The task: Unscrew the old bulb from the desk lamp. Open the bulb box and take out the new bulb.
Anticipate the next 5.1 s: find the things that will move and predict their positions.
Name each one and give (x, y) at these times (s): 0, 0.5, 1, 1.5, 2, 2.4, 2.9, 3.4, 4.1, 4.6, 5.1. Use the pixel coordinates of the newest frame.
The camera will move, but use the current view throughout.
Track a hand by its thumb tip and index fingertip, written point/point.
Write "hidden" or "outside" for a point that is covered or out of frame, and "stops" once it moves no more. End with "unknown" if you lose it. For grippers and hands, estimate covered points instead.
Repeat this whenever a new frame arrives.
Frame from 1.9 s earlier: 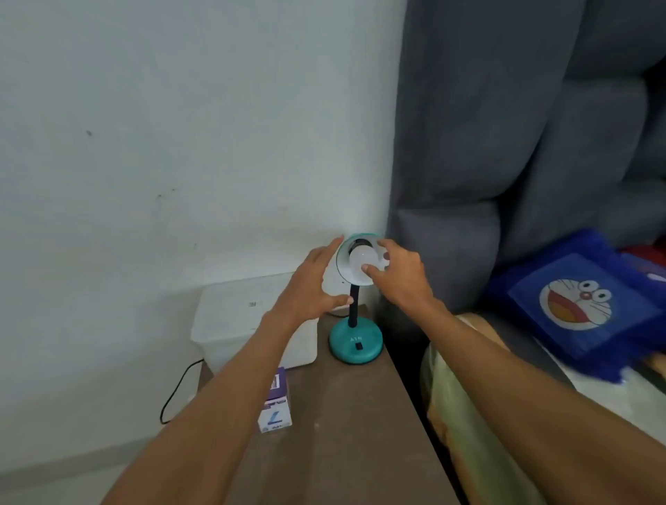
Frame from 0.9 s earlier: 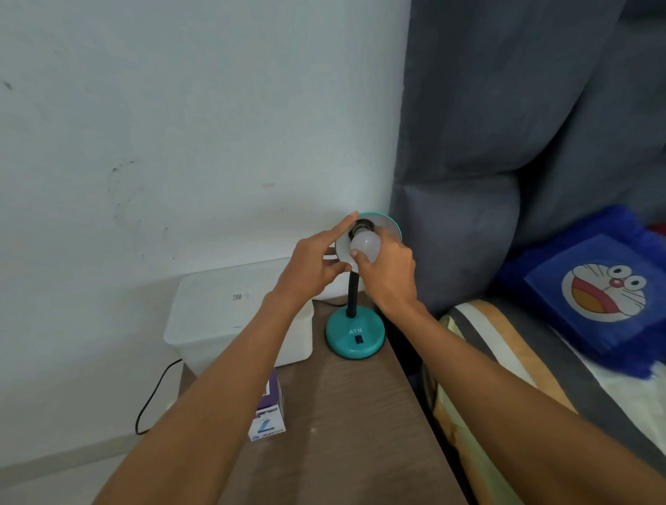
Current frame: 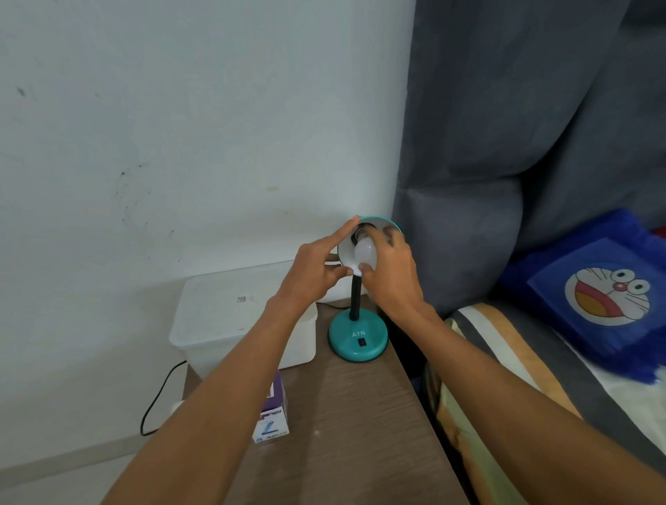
white light bulb (old): (365, 250) (368, 247) (367, 245) (367, 246) (368, 247) (368, 247) (368, 249) (370, 251) (360, 313) (340, 379) (334, 374)
left hand: (354, 271)/(357, 217) (355, 271)/(357, 217) (354, 271)/(354, 218) (354, 270)/(356, 217) (353, 269)/(355, 217) (355, 270)/(355, 217) (353, 270)/(352, 218) (352, 271)/(352, 219) (299, 344)/(280, 302) (281, 428)/(252, 375) (278, 423)/(249, 374)
right hand: (362, 266)/(370, 228) (361, 260)/(376, 232) (363, 260)/(376, 232) (365, 263)/(373, 228) (356, 253)/(379, 234) (358, 256)/(381, 235) (365, 267)/(378, 238) (366, 267)/(371, 230) (348, 331)/(361, 298) (340, 386)/(346, 358) (328, 381)/(339, 349)

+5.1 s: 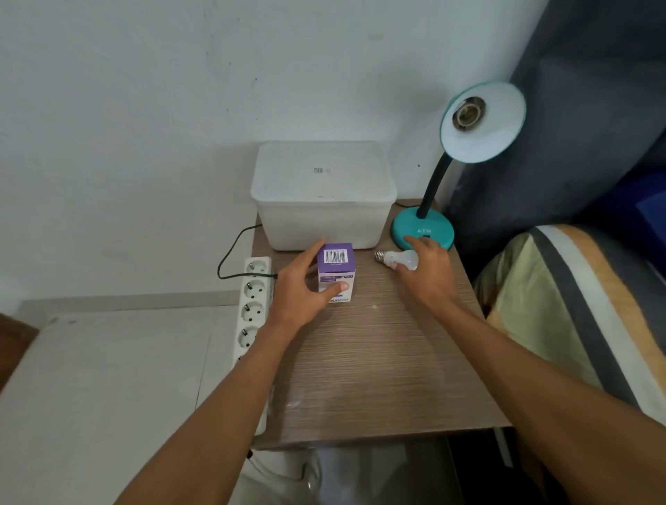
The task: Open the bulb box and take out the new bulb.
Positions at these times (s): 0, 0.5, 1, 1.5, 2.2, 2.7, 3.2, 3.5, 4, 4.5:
right hand: (394, 264)/(409, 238) (338, 264)/(330, 250) (338, 269)/(327, 250) (338, 269)/(333, 257) (345, 221)/(349, 219) (340, 264)/(340, 253) (337, 262)/(341, 261) (345, 269)/(345, 272) (336, 267)/(346, 263) (336, 240)/(330, 229)

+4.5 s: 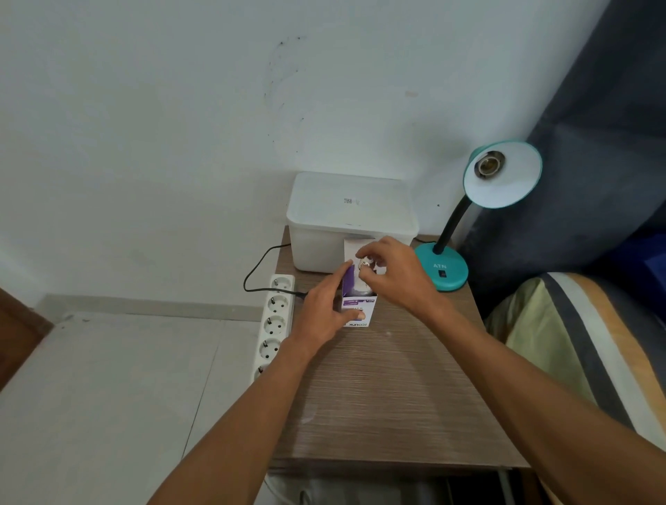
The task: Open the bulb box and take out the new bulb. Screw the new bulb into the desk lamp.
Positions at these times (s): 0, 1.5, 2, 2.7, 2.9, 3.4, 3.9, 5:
white light bulb (new): (363, 277) (401, 319) (397, 306) (402, 322) (398, 310) (423, 301) (441, 283) (507, 178)
purple and white bulb box: (358, 298) (360, 297) (361, 298) (360, 297) (358, 290) (363, 280) (365, 276) (400, 275)
left hand: (363, 317)/(347, 261) (363, 317)/(347, 259) (363, 316)/(349, 261) (359, 312)/(358, 272) (359, 303)/(358, 263) (357, 290)/(363, 265) (365, 288)/(369, 253) (490, 208)/(503, 138)
right hand: (362, 266)/(357, 255) (372, 293)/(371, 282) (371, 293)/(371, 285) (384, 295)/(385, 277) (391, 281)/(392, 272) (425, 264)/(423, 255) (437, 258)/(438, 254) (499, 187)/(516, 159)

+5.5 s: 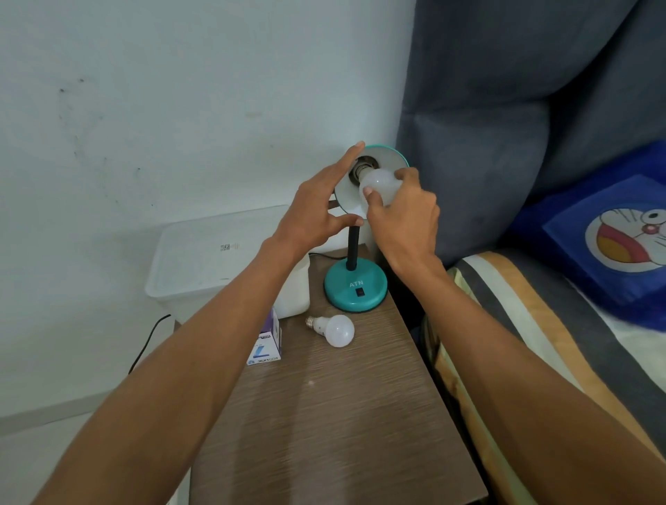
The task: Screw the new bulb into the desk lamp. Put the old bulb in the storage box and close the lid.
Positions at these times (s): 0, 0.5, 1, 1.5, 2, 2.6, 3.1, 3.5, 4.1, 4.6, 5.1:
left hand: (367, 219)/(357, 147) (366, 221)/(358, 147) (365, 220)/(354, 148) (363, 218)/(354, 148) (364, 217)/(356, 146) (366, 218)/(357, 147) (365, 217)/(355, 147) (364, 218)/(355, 149) (364, 218)/(354, 149) (363, 218)/(355, 149) (319, 215)/(288, 142)
right hand: (370, 187)/(398, 173) (372, 171)/(392, 176) (377, 159)/(380, 200) (357, 189)/(382, 167) (356, 192)/(373, 162) (358, 197)/(380, 161) (367, 184)/(381, 156) (372, 167)/(387, 198) (367, 179)/(388, 176) (357, 192)/(381, 165) (312, 177)/(325, 156)

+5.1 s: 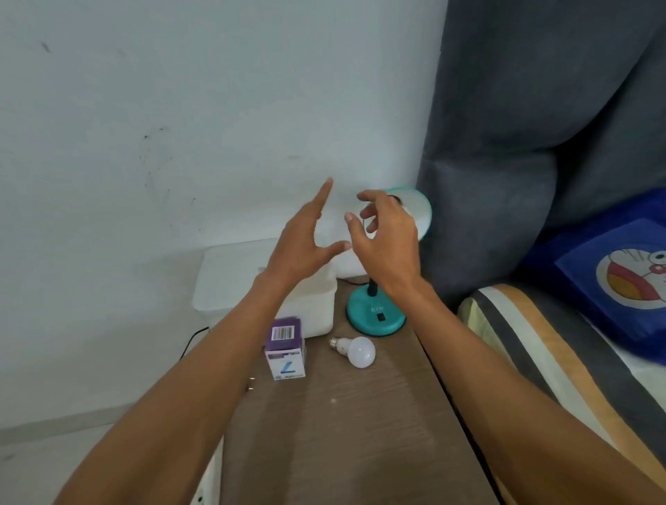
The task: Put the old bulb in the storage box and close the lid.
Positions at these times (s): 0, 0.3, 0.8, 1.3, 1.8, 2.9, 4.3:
white light bulb (old): (356, 350) (356, 350) (356, 350) (356, 350) (356, 350) (356, 350) (280, 272)
white storage box lid: (255, 273) (255, 273) (262, 270) (261, 259) (308, 403) (344, 498) (342, 488)
left hand: (352, 244)/(328, 182) (253, 269)/(213, 231) (246, 310)/(221, 267) (245, 307)/(209, 255) (292, 496)/(241, 406) outside/(254, 435) (255, 302)/(216, 276)
right hand: (350, 212)/(361, 194) (278, 273)/(316, 229) (275, 298)/(320, 262) (277, 294)/(326, 244) (341, 472)/(378, 373) (371, 475)/(405, 413) (283, 286)/(287, 255)

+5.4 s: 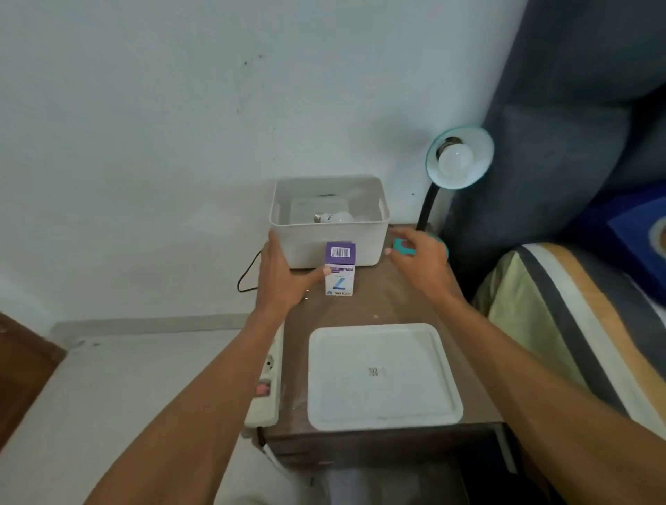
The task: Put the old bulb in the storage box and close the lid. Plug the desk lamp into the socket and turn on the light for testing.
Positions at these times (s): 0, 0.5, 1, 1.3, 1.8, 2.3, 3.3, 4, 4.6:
white storage box lid: (381, 375) (378, 374) (379, 342) (352, 236) (331, 194) (327, 199) stops
black lamp plug with cord: (305, 294) (305, 294) (305, 294) (305, 294) (305, 294) (305, 294) (298, 295) (290, 275) (270, 295)
left hand: (335, 267)/(282, 233) (372, 402)/(319, 346) (366, 374)/(319, 316) (337, 269)/(286, 217) (320, 209)/(284, 180) (314, 211)/(282, 188) (297, 355)/(258, 304) stops
right hand: (387, 251)/(393, 230) (417, 385)/(438, 352) (415, 356)/(446, 317) (391, 248)/(420, 214) (361, 196)/(383, 178) (353, 202)/(376, 187) (291, 309)/(290, 297) (283, 281)/(281, 276) (264, 296)/(266, 288)

